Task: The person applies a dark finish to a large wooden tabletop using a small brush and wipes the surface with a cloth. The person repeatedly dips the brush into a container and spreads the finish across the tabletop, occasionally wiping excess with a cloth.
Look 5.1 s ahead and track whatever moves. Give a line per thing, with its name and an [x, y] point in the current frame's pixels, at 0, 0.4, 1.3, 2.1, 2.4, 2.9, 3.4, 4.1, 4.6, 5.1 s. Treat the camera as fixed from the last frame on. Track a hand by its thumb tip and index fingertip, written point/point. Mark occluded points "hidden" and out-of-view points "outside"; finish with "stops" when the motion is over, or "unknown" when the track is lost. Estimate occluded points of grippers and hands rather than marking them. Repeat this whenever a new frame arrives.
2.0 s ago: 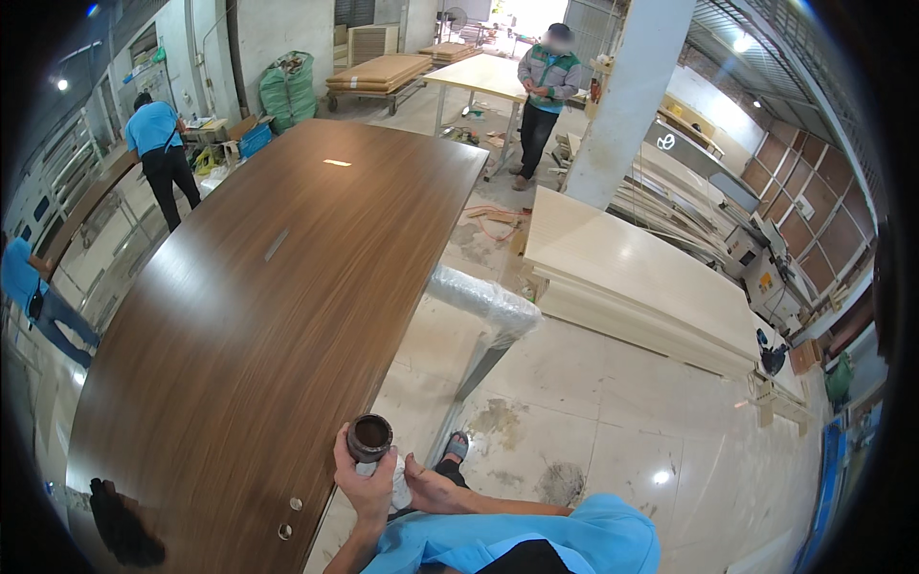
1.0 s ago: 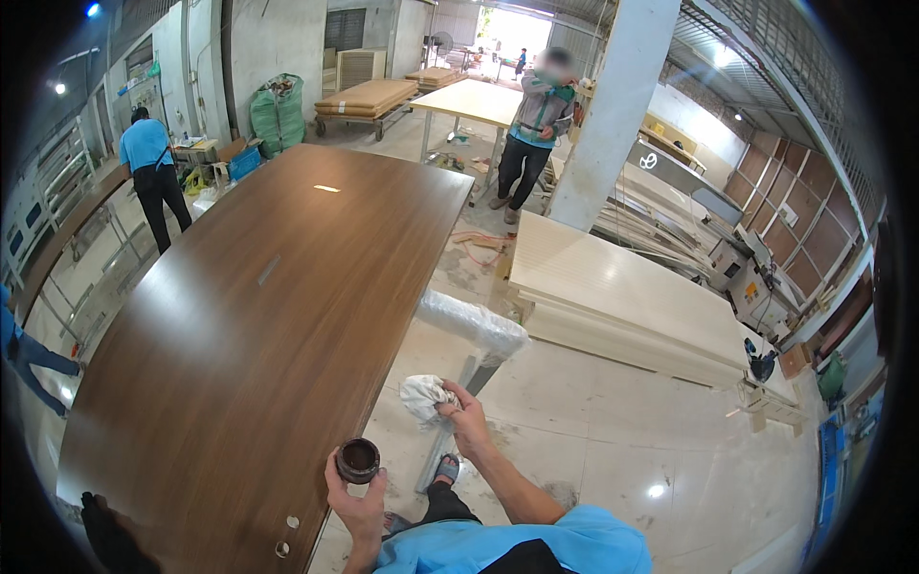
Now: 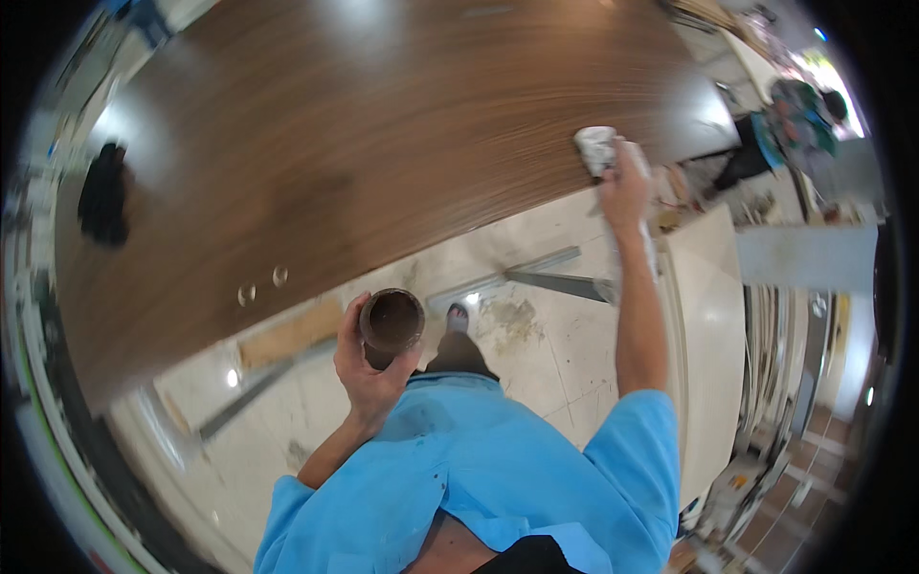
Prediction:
small jar of dark finish: [391, 323] [324, 366] [298, 384] [249, 423] [247, 397] [331, 360] [346, 349] [360, 339] [355, 340] [315, 349]
stained white cloth: [597, 149] [453, 211] [480, 210] [284, 310] [297, 408] [422, 355] [433, 366] [437, 361] [426, 357] [397, 367]
small thin brush: hidden hidden hidden [247, 307] [296, 358] [470, 287] [507, 222] [526, 210] [495, 224] [469, 233]
left hand: [413, 337]/[363, 292] [355, 380]/[299, 359] [324, 393]/[268, 375] [277, 426]/[231, 417] [275, 402]/[226, 389] [359, 367]/[317, 351] [375, 357]/[335, 343] [384, 349]/[351, 334] [379, 349]/[344, 333] [351, 358]/[308, 342]
right hand: [606, 168]/[613, 140] [431, 241]/[430, 198] [470, 230]/[460, 203] [280, 342]/[251, 327] [306, 412]/[283, 360] [459, 305]/[446, 298] [508, 237]/[507, 228] [519, 229]/[518, 223] [503, 236]/[503, 232] [455, 251]/[461, 251]

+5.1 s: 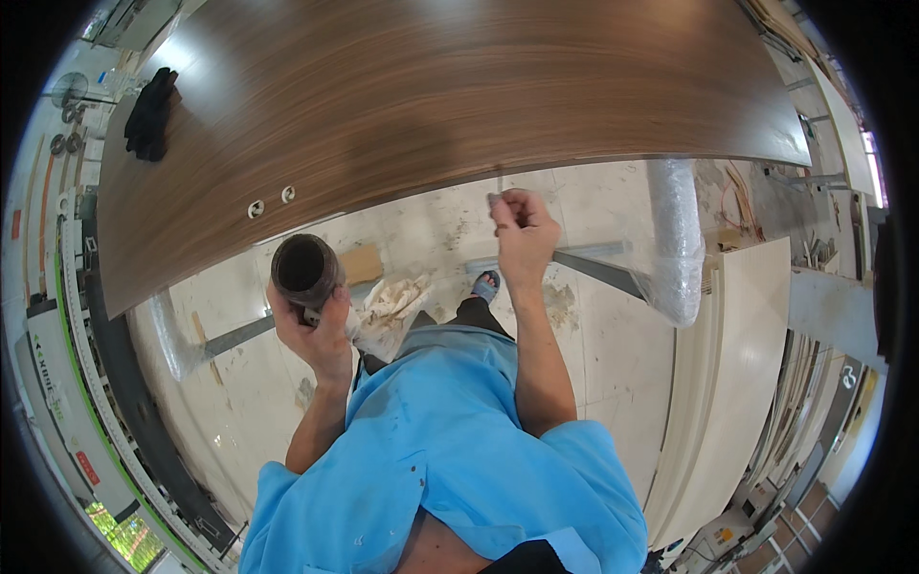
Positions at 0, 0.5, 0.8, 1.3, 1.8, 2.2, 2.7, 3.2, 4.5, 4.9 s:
small jar of dark finish: [306, 270] [264, 272] [245, 266] [231, 266] [226, 271] [256, 254] [329, 239] [499, 204] [212, 261] [171, 247]
stained white cloth: [388, 307] [344, 300] [308, 304] [280, 305] [273, 307] [307, 297] [394, 284] [501, 298] [354, 10] [253, 12]
small thin brush: [500, 184] [439, 194] [407, 209] [357, 221] [319, 236] [499, 184] [621, 178] hidden hidden hidden
left hand: [340, 286]/[301, 262] [290, 286]/[253, 265] [267, 281]/[238, 261] [247, 283]/[222, 259] [242, 286]/[218, 264] [275, 272]/[247, 243] [360, 259]/[313, 218] [524, 239]/[465, 177] [224, 255]/[190, 267] [178, 231]/[156, 248]
right hand: [482, 201]/[488, 202] [420, 214]/[425, 217] [409, 221]/[413, 221] [357, 234]/[364, 239] [324, 246]/[330, 245] [498, 198]/[498, 206] [606, 195]/[606, 191] [512, 256]/[507, 226] [333, 39]/[328, 12] [243, 30]/[241, 12]

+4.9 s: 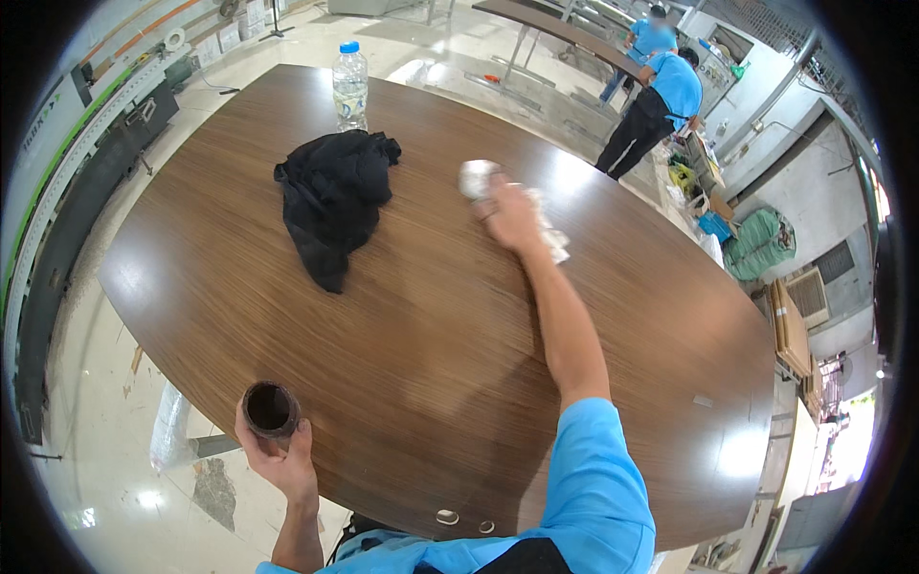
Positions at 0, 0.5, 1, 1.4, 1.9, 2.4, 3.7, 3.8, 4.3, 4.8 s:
small jar of dark finish: [271, 412] [359, 401] [550, 466] [558, 436] [609, 452] stops
stained white cloth: [510, 205] [575, 472] [683, 481] [671, 464] [697, 476] [718, 443] [734, 494] [721, 479] [759, 423] [746, 407]
wide grey metal blade: [702, 400] [702, 400] [702, 400] [702, 400] [702, 400] [688, 386] [704, 396] [702, 394] [691, 387] [689, 394]
narrow shiny scraper blade: [751, 410] [751, 410] [751, 410] [751, 410] [751, 410] [751, 410] [753, 393] [736, 390] [695, 398] hidden
left hand: [302, 422]/[249, 394] [387, 427]/[341, 384] [565, 486]/[553, 457] [570, 453]/[557, 425] [678, 421]/[687, 403] [673, 380]/[672, 371] [738, 389]/[740, 377] [719, 386]/[719, 376] [678, 403]/[679, 402] [681, 397]/[683, 397]
right hand: [487, 212]/[499, 185] [539, 499]/[562, 460] [669, 478]/[690, 462] [644, 481]/[669, 451] [677, 490]/[699, 469] [705, 446]/[723, 429] [718, 491]/[734, 482] [704, 486]/[723, 466] [758, 405]/[768, 408] [742, 403]/[751, 397]

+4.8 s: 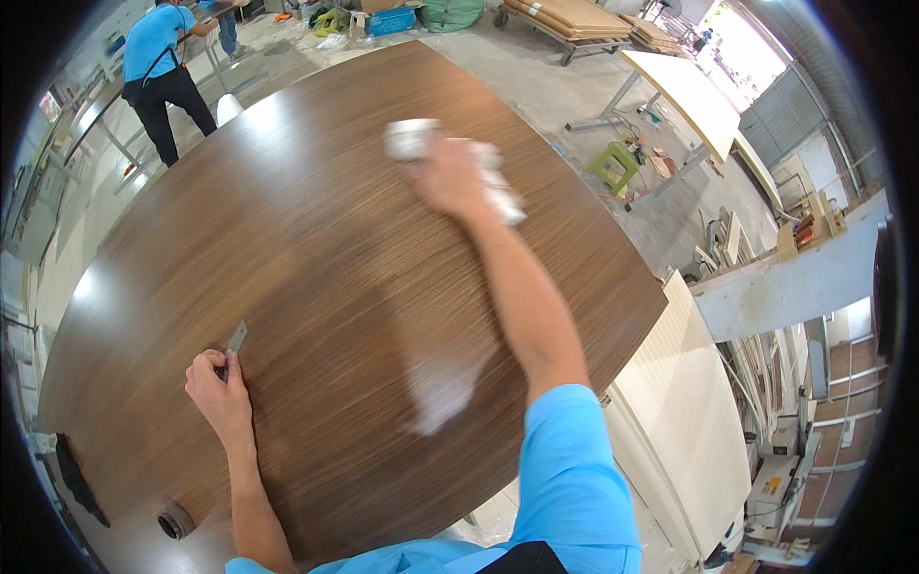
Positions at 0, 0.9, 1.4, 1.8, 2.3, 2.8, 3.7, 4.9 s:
stained white cloth: [452, 164] [657, 271] [692, 398] [685, 306] [561, 246] [477, 167] stops
small thin brush: hidden hidden [722, 389] [740, 268] hidden hidden [609, 286] [653, 402]
wide grey metal blade: [234, 343] [231, 330] [456, 474] [493, 459] [542, 435] [666, 343] [648, 272] [653, 378]
narrow shiny scraper blade: hidden hidden [421, 484] hidden hidden hidden [632, 294] [563, 382]
left hand: [231, 358]/[222, 364] [221, 327]/[217, 325] [440, 443]/[415, 406] [606, 434]/[600, 423] [496, 437]/[506, 414] [648, 379]/[638, 346] [630, 282]/[613, 277] [669, 418]/[639, 412]
right hand: [416, 180]/[435, 149] [666, 306]/[672, 283] [702, 413]/[718, 387] [718, 303]/[734, 266] [592, 271]/[564, 230] [585, 235]/[572, 227] [608, 273]/[606, 273] [539, 362]/[540, 365]

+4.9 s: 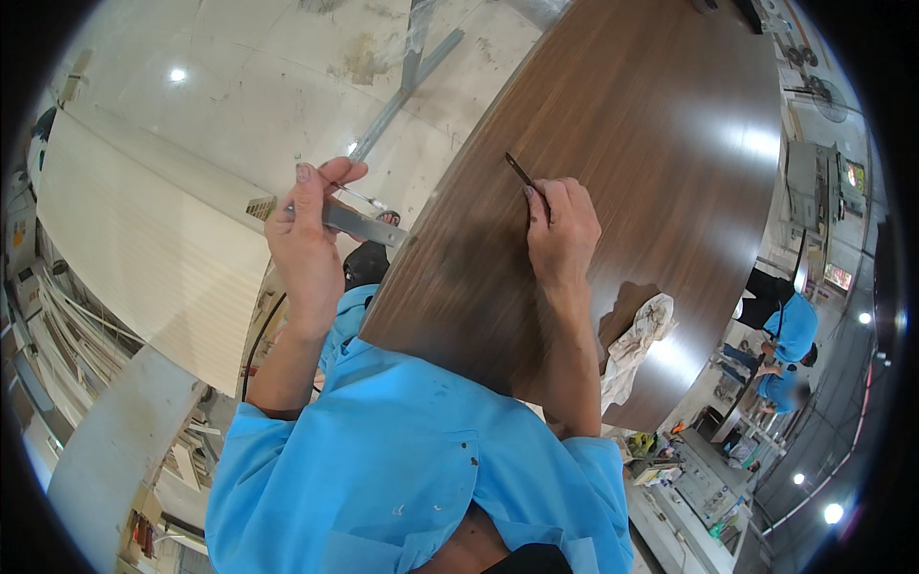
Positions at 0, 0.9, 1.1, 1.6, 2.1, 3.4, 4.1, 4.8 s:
wide grey metal blade: [359, 224] [378, 219] [373, 221] [359, 216] [348, 209] [321, 214] [318, 214] [322, 206]
narrow shiny scraper blade: [523, 174] [495, 194] [488, 199] hidden hidden [436, 286] hidden hidden
left hand: [300, 166]/[349, 166] [328, 156]/[367, 164] [324, 161]/[362, 166] [310, 161]/[348, 165] [297, 157]/[336, 157] [266, 175]/[305, 169] [263, 175]/[303, 168] [267, 164]/[307, 161]
right hand: [531, 192]/[537, 189] [500, 223]/[501, 224] [496, 220]/[502, 225] [477, 247]/[482, 247] [440, 276]/[440, 281] [451, 287]/[443, 277] [445, 286]/[448, 282] [451, 282]/[457, 285]

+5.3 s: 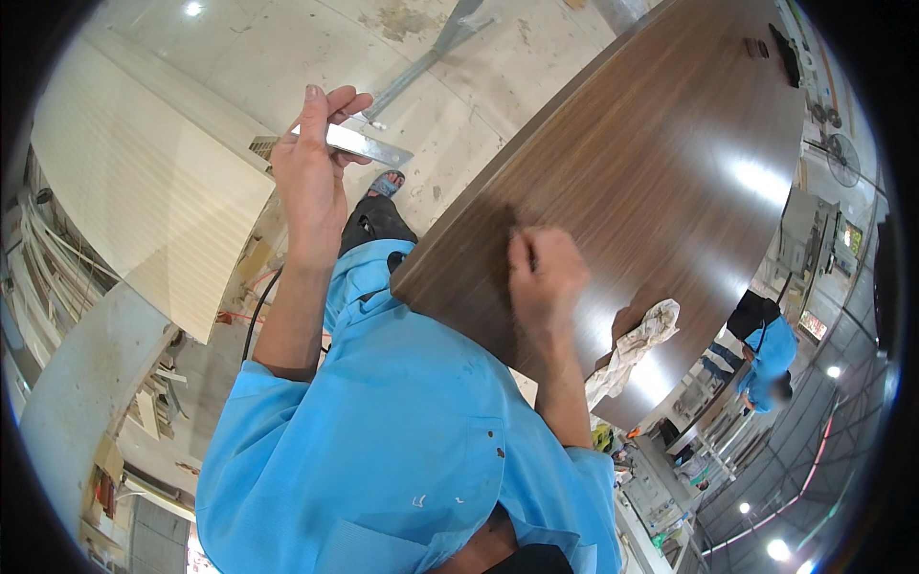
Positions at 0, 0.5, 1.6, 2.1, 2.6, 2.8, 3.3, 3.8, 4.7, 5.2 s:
narrow shiny scraper blade: [515, 222] [522, 215] [568, 177] [593, 162] [526, 203] [457, 248] [489, 231] [473, 241] [510, 223] [496, 232]
left hand: [310, 88]/[352, 95] [315, 87]/[355, 99] [325, 80]/[360, 96] [328, 79]/[363, 93] [328, 80]/[366, 96] [320, 86]/[359, 102] [319, 90]/[358, 107] [412, 146]/[418, 167] [446, 187]/[441, 214] [443, 189]/[441, 213]
right hand: [510, 239]/[518, 242] [529, 225]/[535, 228] [576, 186]/[583, 188] [587, 185]/[593, 188] [513, 234]/[514, 236] [477, 259]/[476, 262] [473, 251]/[479, 253] [468, 258]/[474, 260] [499, 243]/[505, 245] [497, 237]/[502, 239]

